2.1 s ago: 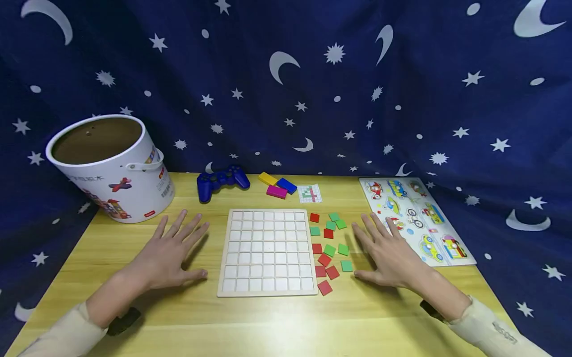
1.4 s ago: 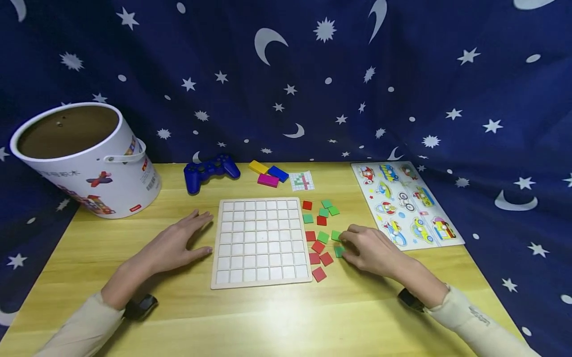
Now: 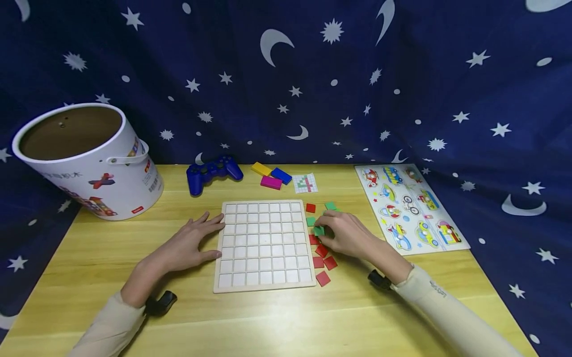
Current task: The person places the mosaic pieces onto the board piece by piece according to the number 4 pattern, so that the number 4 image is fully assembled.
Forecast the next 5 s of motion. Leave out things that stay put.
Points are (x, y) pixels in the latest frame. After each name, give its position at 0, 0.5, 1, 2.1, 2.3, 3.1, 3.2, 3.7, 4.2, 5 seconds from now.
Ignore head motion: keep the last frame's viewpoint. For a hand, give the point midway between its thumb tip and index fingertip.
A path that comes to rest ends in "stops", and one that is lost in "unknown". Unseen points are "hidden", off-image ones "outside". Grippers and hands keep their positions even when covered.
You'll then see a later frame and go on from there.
green square mosaic tile: (319, 231) (296, 214) (279, 207) (274, 208) stops
green square mosaic tile: (331, 206) (331, 206) (331, 206) hidden hidden (328, 204) (327, 204) (320, 200) (289, 206) (262, 216)
right hand: (323, 235) (299, 217) (283, 208) (299, 200) (317, 201) (335, 207) (336, 208) (327, 204) (293, 209) (267, 221)

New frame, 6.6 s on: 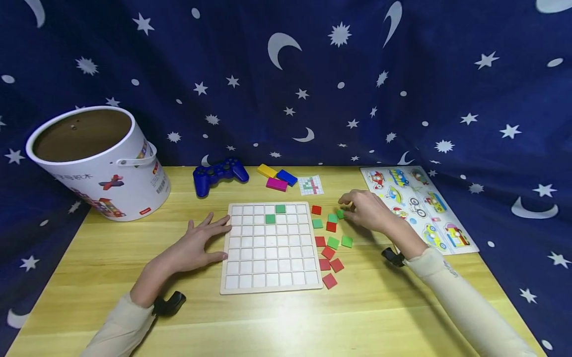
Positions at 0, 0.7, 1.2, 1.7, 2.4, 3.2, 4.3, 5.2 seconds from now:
light green square mosaic tile: (341, 213) (333, 210) (296, 215) (264, 225) (257, 229) stops
light green square mosaic tile: (347, 241) (347, 241) (347, 241) (347, 241) (347, 241) hidden (345, 240) (288, 236)
right hand: (349, 210) (340, 211) (300, 218) (269, 227) (260, 235) (302, 226) (354, 243) (297, 238)

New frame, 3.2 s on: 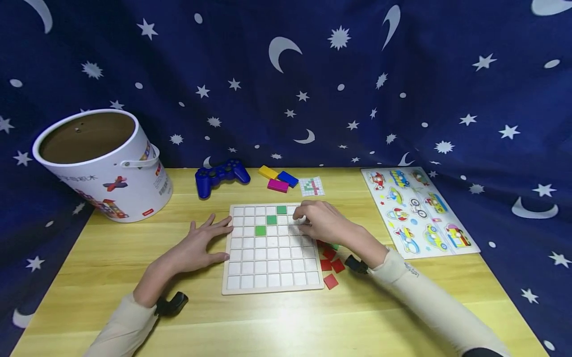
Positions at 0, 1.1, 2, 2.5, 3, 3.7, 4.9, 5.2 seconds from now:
light green square mosaic tile: hidden (346, 241) (289, 237) (262, 240) (248, 242) stops
right hand: (303, 226) (354, 244) (298, 239) (268, 243) (254, 244) (252, 246) (322, 226) (323, 225)

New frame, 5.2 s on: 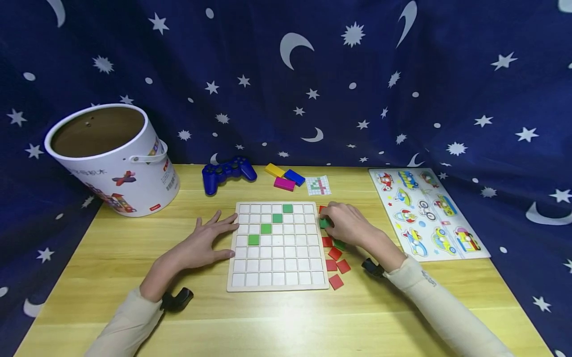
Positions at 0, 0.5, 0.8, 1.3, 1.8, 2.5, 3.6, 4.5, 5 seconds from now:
green square mosaic tile: (324, 223) (300, 232) (281, 239) (258, 249) (253, 251) stops
light green square mosaic tile: (340, 244) (340, 244) (340, 244) (340, 244) (340, 244) (340, 244) (340, 243) (325, 242) (294, 246)
right hand: (330, 225) (304, 236) (286, 242) (262, 254) (256, 257) (287, 254) (347, 245) (333, 245) (303, 248)

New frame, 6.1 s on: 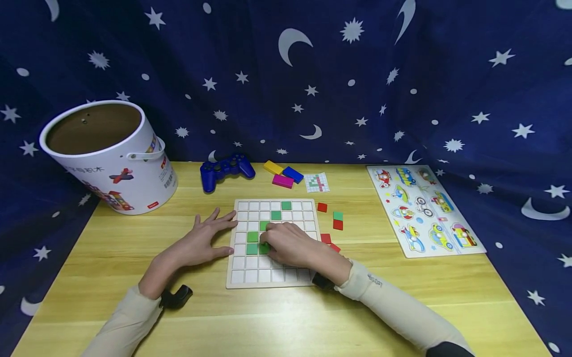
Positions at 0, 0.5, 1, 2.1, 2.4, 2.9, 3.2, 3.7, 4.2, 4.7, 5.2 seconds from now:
green square mosaic tile: (338, 215) (338, 215) (337, 214) (315, 223) (299, 234) (279, 247) stops
red square mosaic tile: (322, 207) (322, 207) (322, 207) (322, 207) (322, 207) (322, 207) (322, 207) (322, 207) (322, 208) (319, 207) (295, 213)
right hand: (271, 252) (291, 238) (341, 215) (322, 226) (304, 238) (284, 251) (282, 253) (304, 232) (328, 211) (325, 209) (302, 215)

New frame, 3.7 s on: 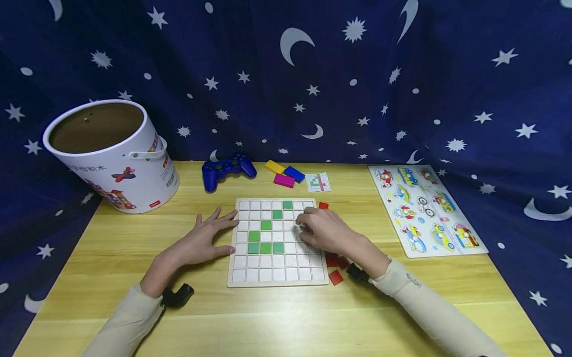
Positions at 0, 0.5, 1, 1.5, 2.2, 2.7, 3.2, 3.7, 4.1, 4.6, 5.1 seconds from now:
red square mosaic tile: (324, 206) (323, 207) (320, 206) (297, 212) (287, 214) (287, 214) (287, 214) (287, 214) (287, 214) (287, 214) hidden
red square mosaic tile: hidden hidden hidden hidden hidden hidden (339, 225) (329, 220) (306, 221) (288, 223) (288, 224)
right hand: (305, 232) (330, 211) (327, 209) (303, 215) (293, 217) (327, 220) (348, 228) (336, 223) (313, 224) (296, 225) (294, 226)

